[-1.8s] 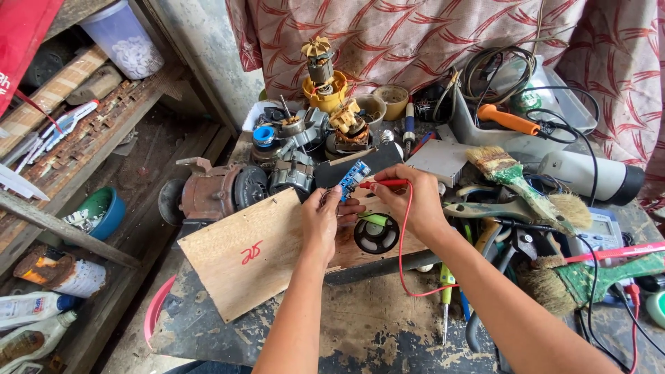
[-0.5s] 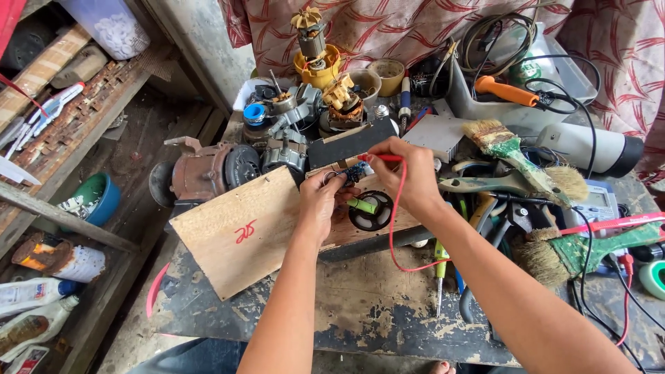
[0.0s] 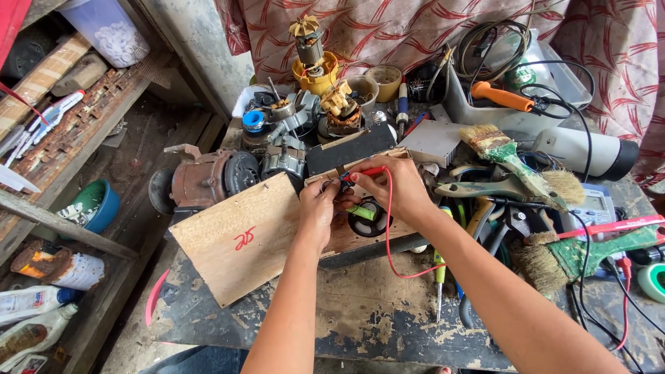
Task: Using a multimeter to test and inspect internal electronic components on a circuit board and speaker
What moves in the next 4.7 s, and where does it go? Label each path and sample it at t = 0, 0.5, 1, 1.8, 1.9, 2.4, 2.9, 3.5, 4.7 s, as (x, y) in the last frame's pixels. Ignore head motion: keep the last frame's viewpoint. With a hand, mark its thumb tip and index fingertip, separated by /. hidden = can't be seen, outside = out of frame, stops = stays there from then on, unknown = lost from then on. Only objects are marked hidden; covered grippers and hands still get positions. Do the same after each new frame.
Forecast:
red multimeter probe: (369, 172) (371, 170) (374, 169) (380, 163) (371, 173) (380, 164) (377, 169) (380, 165) (383, 164)
small blue circuit board: (344, 183) (348, 182) (350, 182) (351, 179) (348, 181) (351, 179) (350, 180) (363, 190) (359, 195)
left hand: (338, 179)/(346, 186) (339, 181)/(346, 187) (340, 180)/(348, 186) (339, 182)/(346, 185) (339, 183)/(346, 186) (339, 181)/(345, 185) (340, 182)/(346, 185) (348, 186)/(350, 188) (353, 234)/(350, 223)
right hand: (354, 178)/(351, 172) (360, 173)/(358, 172) (363, 169)/(358, 169) (370, 167)/(367, 164) (360, 173)/(355, 172) (367, 166)/(363, 162) (365, 169)/(361, 167) (371, 168)/(366, 167) (374, 162)/(370, 160)

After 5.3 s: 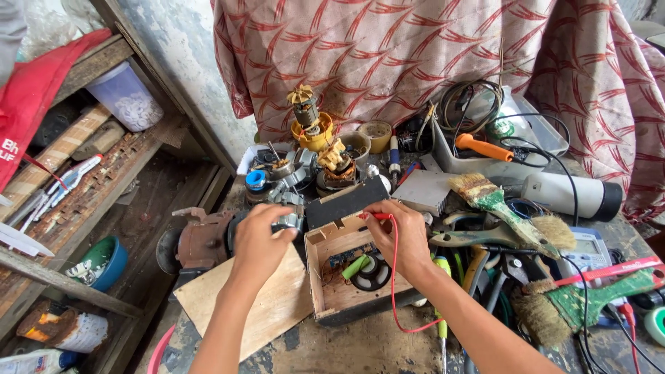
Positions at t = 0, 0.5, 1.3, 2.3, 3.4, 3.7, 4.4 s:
red multimeter probe: (378, 216) (373, 217) (374, 221) (404, 197) (388, 215) (388, 212) (380, 216)
plywood panel marked 25: (246, 298) (246, 305) (259, 236) stops
left hand: (295, 234)/(293, 212) (242, 289)/(227, 269) (287, 216)/(296, 211) (368, 266)/(354, 260) (333, 255)/(348, 237) (331, 262)/(340, 264) (345, 264)/(343, 249)
right hand: (370, 217)/(365, 212) (363, 216)/(360, 215) (365, 221)/(360, 219) (397, 195)/(389, 198) (383, 205)/(382, 225) (383, 203)/(384, 227) (369, 205)/(378, 231)

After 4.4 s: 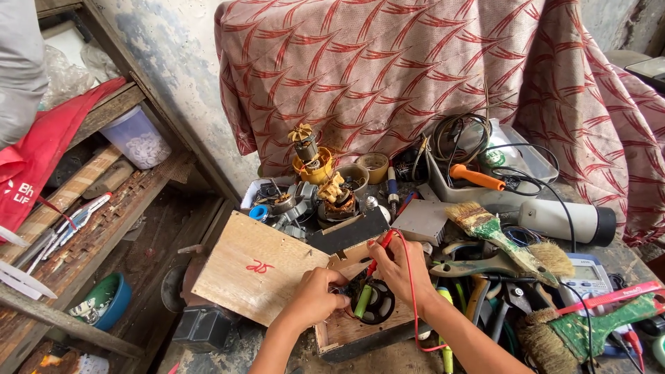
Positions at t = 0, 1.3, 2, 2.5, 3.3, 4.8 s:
red multimeter probe: (380, 250) (368, 255) (364, 264) (365, 265) (366, 263) (407, 233)
green cylindrical battery: (363, 301) (356, 298) (344, 311) (345, 304) (345, 292) (353, 308)
left hand: (349, 299)/(346, 283) (345, 312)/(343, 309) (321, 324)/(331, 321) (330, 320)/(336, 324) (348, 306)/(342, 279) (351, 246)/(363, 241)
right hand: (369, 240)/(379, 265) (353, 251)/(343, 249) (355, 266)/(357, 270) (357, 266)/(359, 272) (360, 265)/(360, 270) (399, 224)/(394, 234)

